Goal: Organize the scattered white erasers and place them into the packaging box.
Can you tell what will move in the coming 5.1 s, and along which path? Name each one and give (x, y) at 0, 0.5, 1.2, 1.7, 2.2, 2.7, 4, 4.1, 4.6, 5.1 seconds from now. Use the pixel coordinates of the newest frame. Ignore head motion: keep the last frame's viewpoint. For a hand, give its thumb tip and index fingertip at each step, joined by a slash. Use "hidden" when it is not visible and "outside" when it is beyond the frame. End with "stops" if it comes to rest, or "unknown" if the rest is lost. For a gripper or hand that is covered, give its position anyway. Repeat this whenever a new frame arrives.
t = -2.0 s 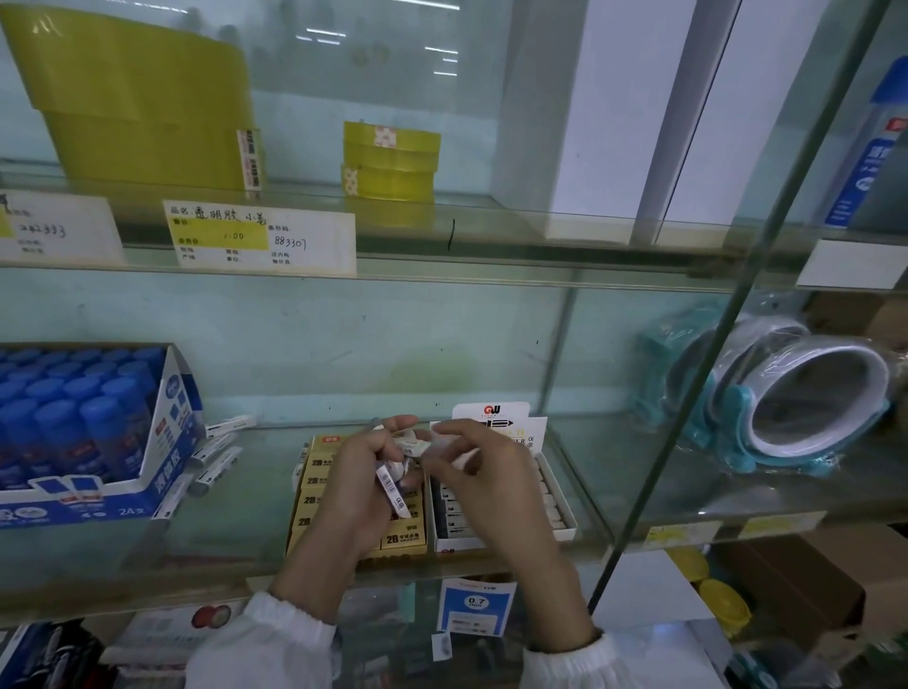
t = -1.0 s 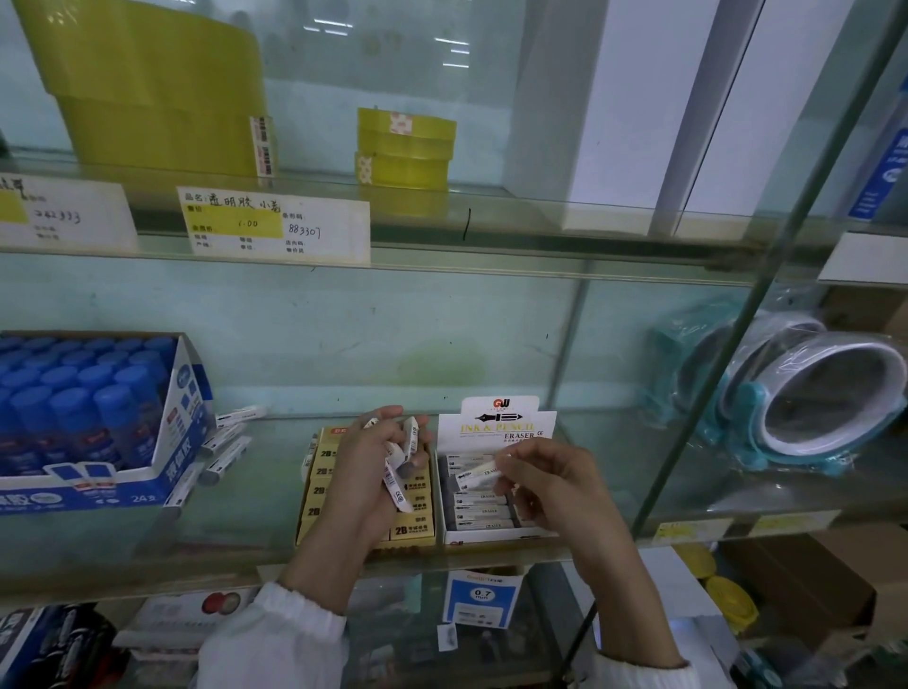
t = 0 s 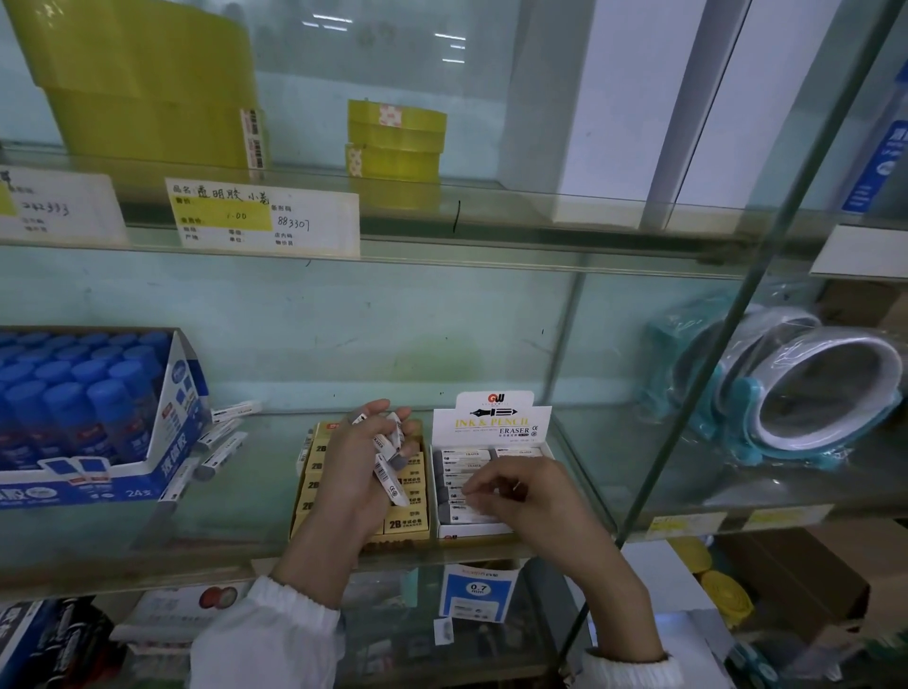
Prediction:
white eraser: (390, 482) (390, 483) (388, 480) (406, 466) (471, 486) (468, 475) hidden hidden hidden hidden
white eraser: (387, 450) (387, 451) (385, 448) (373, 437) (383, 438) (405, 435) (399, 441) (404, 438) (430, 424) (474, 454)
left hand: (401, 427)/(395, 399) (402, 426)/(396, 399) (398, 420)/(397, 404) (369, 417)/(392, 402) (388, 407)/(398, 396) (416, 418)/(411, 393) (396, 442)/(408, 404) (404, 440)/(406, 400) (401, 415)/(414, 400) (405, 418)/(414, 402)
right hand: (469, 500)/(462, 493) (461, 509)/(456, 496) (469, 476)/(460, 467) (422, 466)/(404, 457) (486, 466)/(475, 451) (453, 475)/(456, 447) (466, 464)/(466, 451) (441, 460)/(450, 423) (452, 412)/(451, 410) (452, 462)/(459, 452)

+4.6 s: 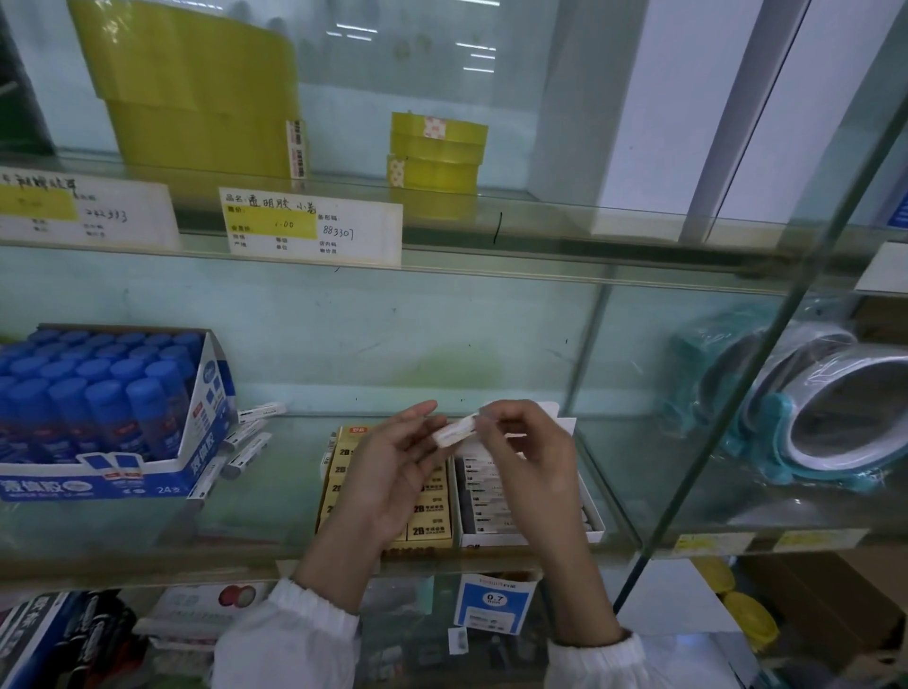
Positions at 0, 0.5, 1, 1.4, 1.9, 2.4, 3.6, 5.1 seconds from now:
white eraser: (457, 432) (498, 463) (489, 470) (480, 464) hidden hidden hidden hidden
white eraser: hidden hidden hidden hidden hidden hidden (314, 425) (460, 412)
left hand: (425, 421)/(438, 406) (429, 424)/(438, 408) (427, 424)/(437, 408) (422, 417)/(430, 398) (222, 467)/(223, 452) (225, 476)/(217, 470) (259, 412)/(289, 405) (411, 427)/(429, 408)
right hand: (478, 420)/(478, 418) (476, 471)/(483, 460) (491, 464)/(490, 472) (484, 463)/(476, 466) (312, 421)/(283, 394) (277, 433)/(268, 409) (303, 466)/(338, 435) (475, 409)/(458, 390)

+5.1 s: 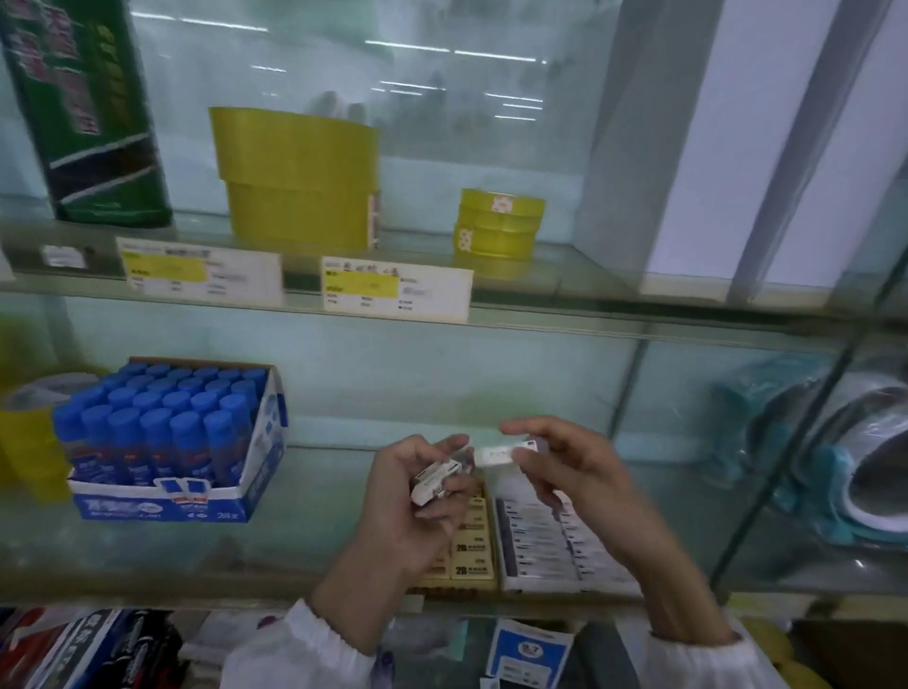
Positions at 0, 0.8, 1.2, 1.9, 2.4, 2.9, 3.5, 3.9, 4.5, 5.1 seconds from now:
white eraser: (504, 453) (526, 493) (582, 493) (533, 502) (517, 506) hidden hidden hidden hidden hidden
white eraser: (437, 479) (460, 468) (467, 470) (468, 472) (467, 471) (502, 469) (535, 471) (543, 489) (534, 497) hidden
white eraser: hidden hidden hidden hidden hidden hidden (480, 491) (470, 495) (483, 479) (519, 479)
white eraser: hidden hidden hidden hidden hidden hidden hidden (454, 478) (458, 470) (485, 483)
white eraser: hidden (438, 491) (450, 494) (450, 497) (450, 496) (461, 505) (454, 498) (455, 499) stops
left hand: (455, 465)/(472, 447) (469, 465)/(473, 442) (476, 455)/(477, 445) (477, 459)/(480, 444) (475, 458)/(479, 446) (499, 482)/(491, 447) (488, 481)/(496, 452) (462, 509)/(471, 450) (491, 487)/(477, 443) (522, 493)/(518, 472)
right hand: (518, 450)/(501, 431) (549, 489)/(548, 478) (593, 462)/(581, 471) (539, 479)/(539, 484) (513, 491)/(514, 493) (524, 488)/(526, 459) (563, 477)/(556, 479) (565, 474)/(570, 472) (545, 490)/(546, 519) (538, 485)/(536, 477)

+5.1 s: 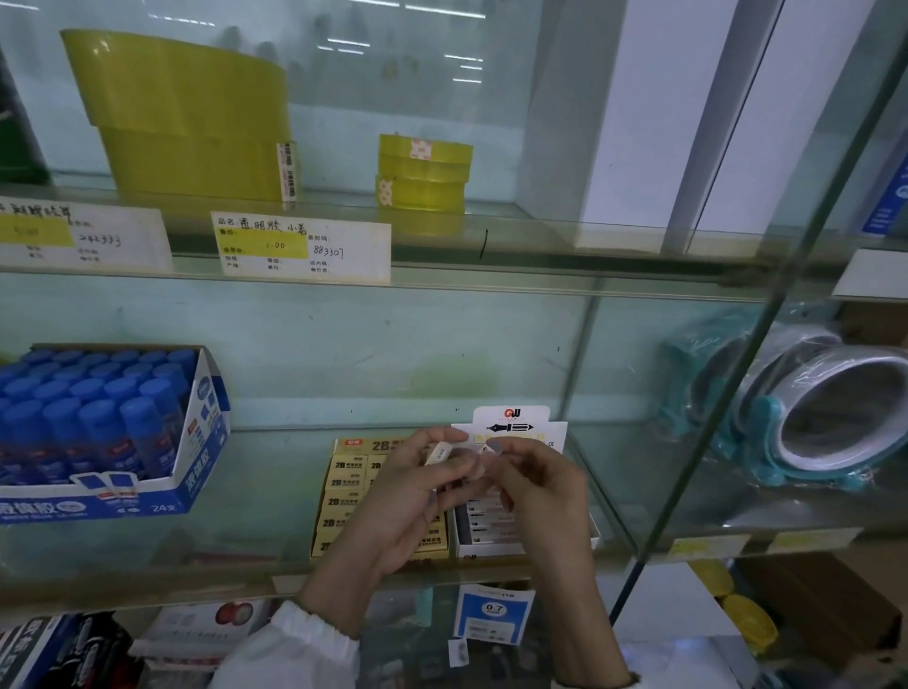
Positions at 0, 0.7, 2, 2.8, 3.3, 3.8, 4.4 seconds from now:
white eraser: (471, 449) (547, 517) (546, 520) hidden hidden hidden hidden
white eraser: (438, 455) (437, 461) (469, 471) (563, 486) (544, 506) (548, 508) (554, 510)
white eraser: (415, 475) (421, 479) (441, 476) (444, 484) (437, 479) (443, 482) (564, 467)
left hand: (476, 463)/(472, 442) (433, 462)/(461, 433) (473, 474)/(485, 431) (457, 460)/(483, 433) (444, 466)/(474, 439) (421, 416)/(473, 436) (412, 418)/(465, 440)
right hand: (491, 454)/(488, 445) (529, 516)/(532, 504) (535, 472)/(529, 457) (571, 453)/(572, 454) (544, 499)/(529, 500) (459, 475)/(459, 450) (573, 446)/(571, 445)

